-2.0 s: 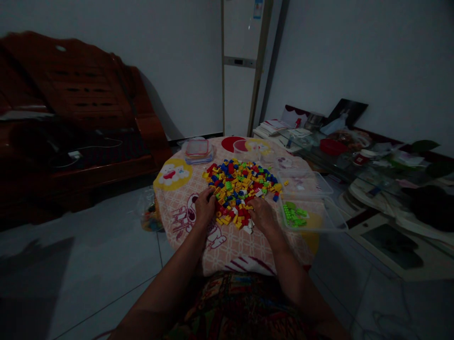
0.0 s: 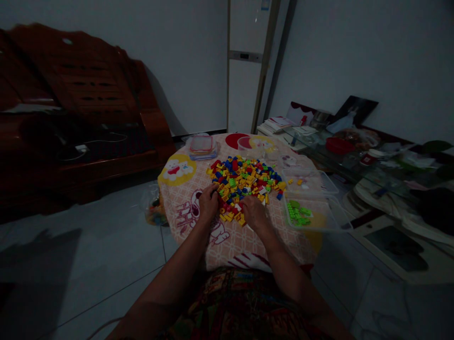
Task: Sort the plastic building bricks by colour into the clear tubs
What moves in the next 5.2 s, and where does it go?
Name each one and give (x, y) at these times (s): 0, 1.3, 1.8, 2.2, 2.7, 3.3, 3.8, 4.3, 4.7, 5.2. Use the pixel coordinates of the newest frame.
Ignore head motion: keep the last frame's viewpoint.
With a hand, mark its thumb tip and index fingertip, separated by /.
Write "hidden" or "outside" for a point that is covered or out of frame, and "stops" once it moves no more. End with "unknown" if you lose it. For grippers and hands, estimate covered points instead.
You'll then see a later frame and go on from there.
red brick: hidden hidden hidden (246, 202) (293, 181) hidden hidden hidden hidden (261, 184)
right hand: (244, 206)/(238, 205) (265, 200)/(258, 199) (244, 205)/(239, 203) (248, 202)/(242, 202) (299, 186)/(294, 183) (303, 186)/(299, 182) (291, 188)/(287, 186) (295, 185)/(293, 183) (297, 181)/(294, 182) (256, 187)/(255, 183)

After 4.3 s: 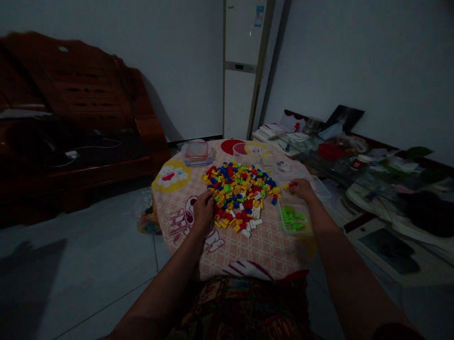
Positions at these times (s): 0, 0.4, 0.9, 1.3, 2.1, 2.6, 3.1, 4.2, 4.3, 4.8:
yellow brick: hidden hidden hidden hidden hidden hidden hidden (262, 203) (262, 201) (291, 190)
right hand: (289, 190)/(288, 188) (292, 187)/(288, 188) (251, 193)/(250, 189) (257, 202)/(253, 200) (254, 204)/(253, 204) (269, 195)/(265, 195) (278, 197)/(274, 196) (265, 206)/(259, 202) (266, 205)/(261, 200) (296, 192)/(291, 187)

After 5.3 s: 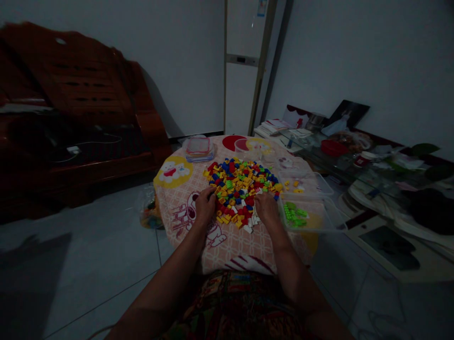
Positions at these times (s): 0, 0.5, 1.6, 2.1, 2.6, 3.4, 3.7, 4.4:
right hand: (256, 200)/(254, 202) (257, 200)/(255, 197) (287, 188)/(284, 182) (259, 192)/(253, 193) (232, 204)/(229, 203) (289, 191)/(289, 186) (293, 186)/(293, 181) (257, 212)/(251, 205)

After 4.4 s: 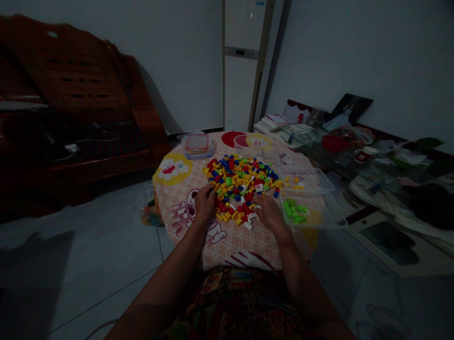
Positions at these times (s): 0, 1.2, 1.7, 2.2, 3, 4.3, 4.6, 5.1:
right hand: (257, 209)/(251, 201) (290, 183)/(288, 179) (215, 203)/(212, 199) (247, 201)/(242, 200) (239, 206)/(237, 202) (240, 204)/(237, 202) (231, 208)/(230, 204) (241, 206)/(235, 199)

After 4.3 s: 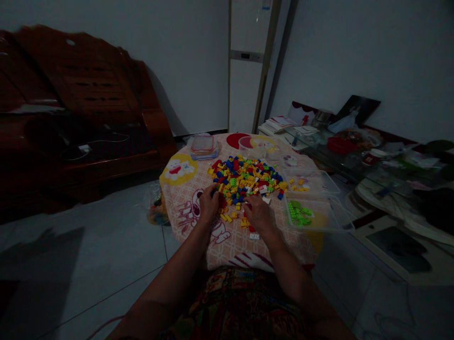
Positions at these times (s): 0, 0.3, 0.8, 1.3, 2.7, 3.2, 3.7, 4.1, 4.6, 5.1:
yellow brick: hidden hidden (243, 203) (293, 185) hidden hidden hidden hidden hidden hidden
yellow brick: hidden hidden hidden hidden (248, 197) (296, 180) hidden hidden hidden hidden
yellow brick: hidden hidden hidden hidden hidden hidden hidden hidden (249, 197) (295, 184)
right hand: (244, 204)/(241, 202) (236, 209)/(235, 205) (245, 206)/(239, 199) (295, 189)/(291, 183) (246, 198)/(245, 197) (296, 184)/(293, 178) (242, 198)/(238, 197) (226, 197)/(227, 196) (247, 198)/(245, 196) (297, 186)/(297, 184)

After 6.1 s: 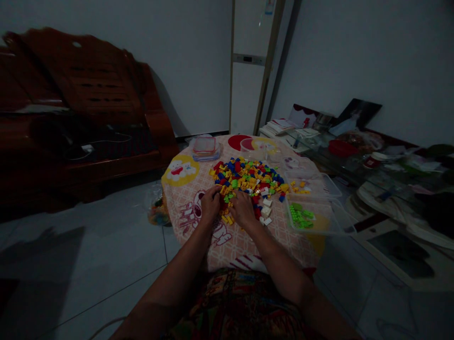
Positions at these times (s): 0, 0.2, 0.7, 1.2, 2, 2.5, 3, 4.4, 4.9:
yellow brick: hidden (240, 198) (299, 186) hidden hidden hidden hidden hidden hidden
left hand: (217, 194)/(222, 188) (217, 194)/(222, 189) (217, 194)/(222, 188) (217, 194)/(222, 188) (217, 194)/(222, 188) (218, 195)/(222, 188) (209, 188)/(214, 184) (215, 192)/(217, 187) unknown
right hand: (229, 207)/(228, 203) (240, 202)/(237, 196) (298, 188)/(298, 185) (249, 215)/(245, 210) (255, 203)/(252, 200) (254, 203)/(252, 194) (217, 222)/(215, 219) (259, 202)/(256, 201) (273, 191)/(269, 189)

